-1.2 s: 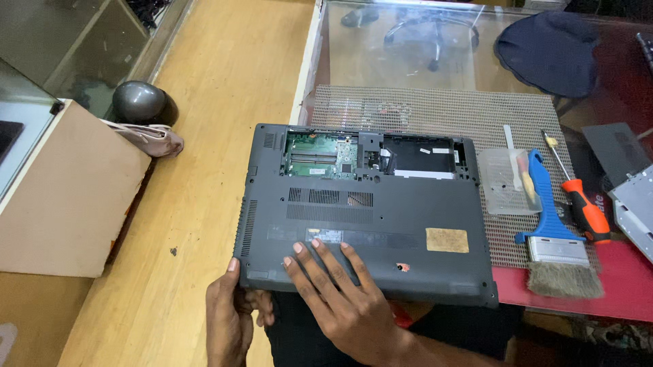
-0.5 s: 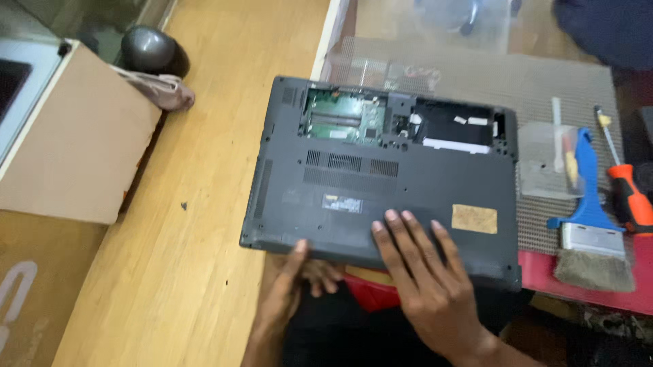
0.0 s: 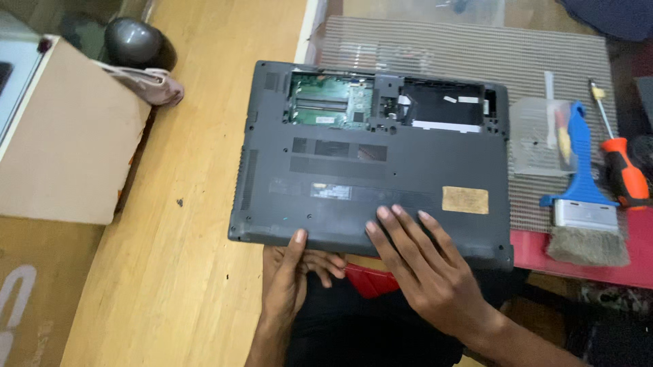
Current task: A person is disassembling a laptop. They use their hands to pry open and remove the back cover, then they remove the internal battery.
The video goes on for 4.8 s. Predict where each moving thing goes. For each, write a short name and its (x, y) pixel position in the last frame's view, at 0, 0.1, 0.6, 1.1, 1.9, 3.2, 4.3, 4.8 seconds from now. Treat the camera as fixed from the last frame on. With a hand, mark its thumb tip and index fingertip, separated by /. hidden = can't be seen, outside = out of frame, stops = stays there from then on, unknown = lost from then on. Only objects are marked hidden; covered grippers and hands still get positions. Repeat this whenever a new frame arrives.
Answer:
dark gray laptop: (372, 165) (372, 161) (372, 162) (383, 155) (370, 168) (372, 169) (334, 159) (313, 156)
left hand: (307, 235)/(336, 264) (325, 241)/(353, 265) (367, 243)/(386, 265) (359, 286)/(369, 282) (378, 95)/(381, 78) (327, 51)/(343, 36) (211, 181)/(223, 147) (216, 168)/(229, 154)
right hand: (394, 256)/(374, 227) (412, 261)/(390, 233) (447, 249)/(418, 230) (513, 195)/(483, 175) (419, 98)/(411, 98) (408, 84)/(402, 75) (295, 73)/(293, 66) (304, 87)/(270, 60)

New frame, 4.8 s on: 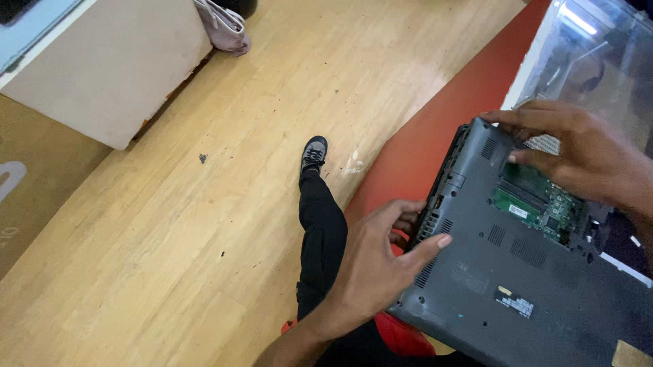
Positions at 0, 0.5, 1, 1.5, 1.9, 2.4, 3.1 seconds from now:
dark gray laptop: (539, 267) (544, 268) (545, 271) (546, 271) (544, 271) (561, 288) (602, 302)
left hand: (446, 243)/(430, 214) (445, 236)/(430, 208) (448, 227)/(432, 232) (432, 208)/(424, 224) (419, 246)/(424, 279) (421, 297)/(411, 333) (449, 350)/outside
right hand: (513, 165)/(489, 119) (507, 173)/(483, 122) (471, 161)/(453, 128) (462, 162)/(446, 151) (464, 160)/(446, 145) (492, 255)/(488, 208) outside

